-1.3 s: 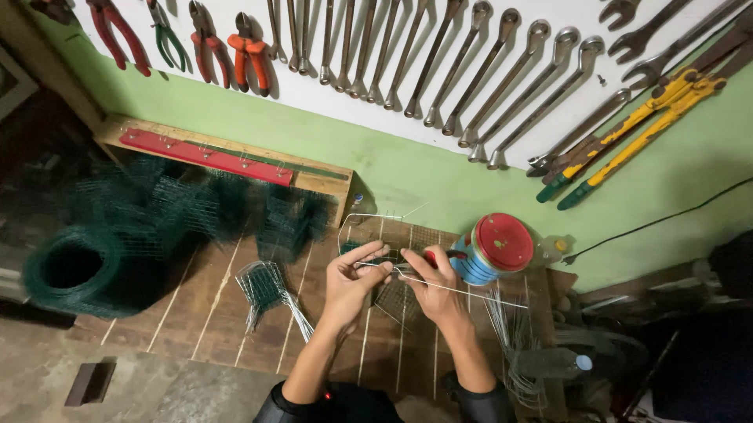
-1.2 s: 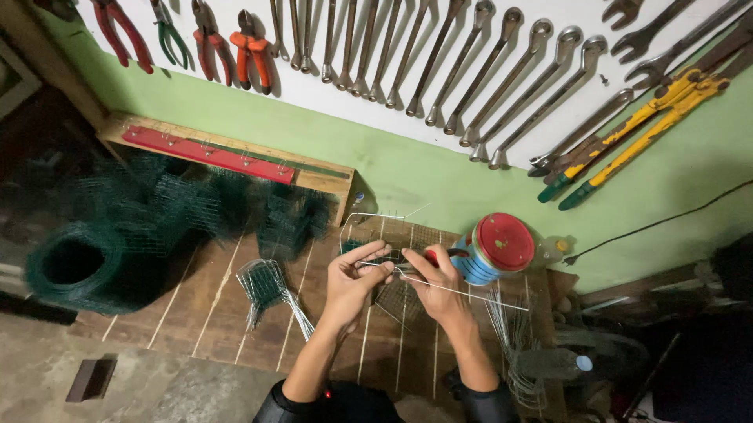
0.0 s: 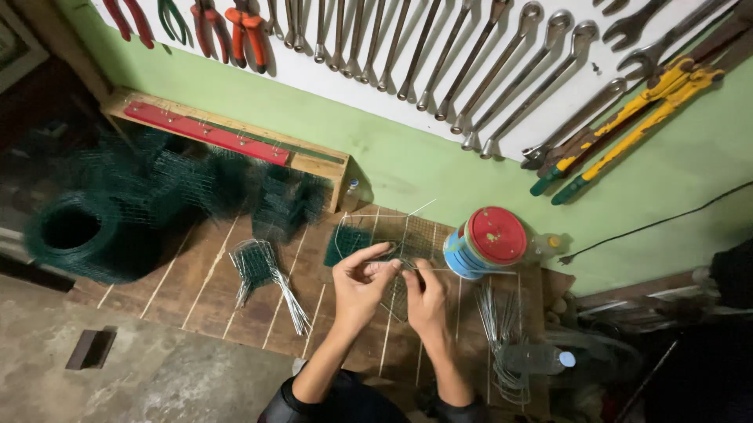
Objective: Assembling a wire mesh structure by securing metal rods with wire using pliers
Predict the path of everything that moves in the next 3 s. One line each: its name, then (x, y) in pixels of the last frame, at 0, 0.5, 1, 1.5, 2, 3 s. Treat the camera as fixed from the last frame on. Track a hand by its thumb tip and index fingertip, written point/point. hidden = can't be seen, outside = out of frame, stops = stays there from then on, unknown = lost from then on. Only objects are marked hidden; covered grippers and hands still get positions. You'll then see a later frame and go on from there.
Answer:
wire mesh panel with bent metal rod frame: (394, 261) (403, 258) (407, 263) (414, 266) (411, 265) (406, 258)
red-handled pliers: (415, 273) (427, 279) (424, 291) (426, 291) (422, 288) (420, 281)
left hand: (395, 265)/(390, 246) (406, 272)/(397, 238) (404, 279)/(402, 245) (407, 273)/(408, 250) (395, 269)/(397, 251) (398, 260)/(396, 241)
right hand: (404, 271)/(408, 265) (413, 280)/(413, 267) (432, 272)/(422, 271) (432, 274)/(423, 272) (424, 275)/(414, 275) (424, 268)/(412, 268)

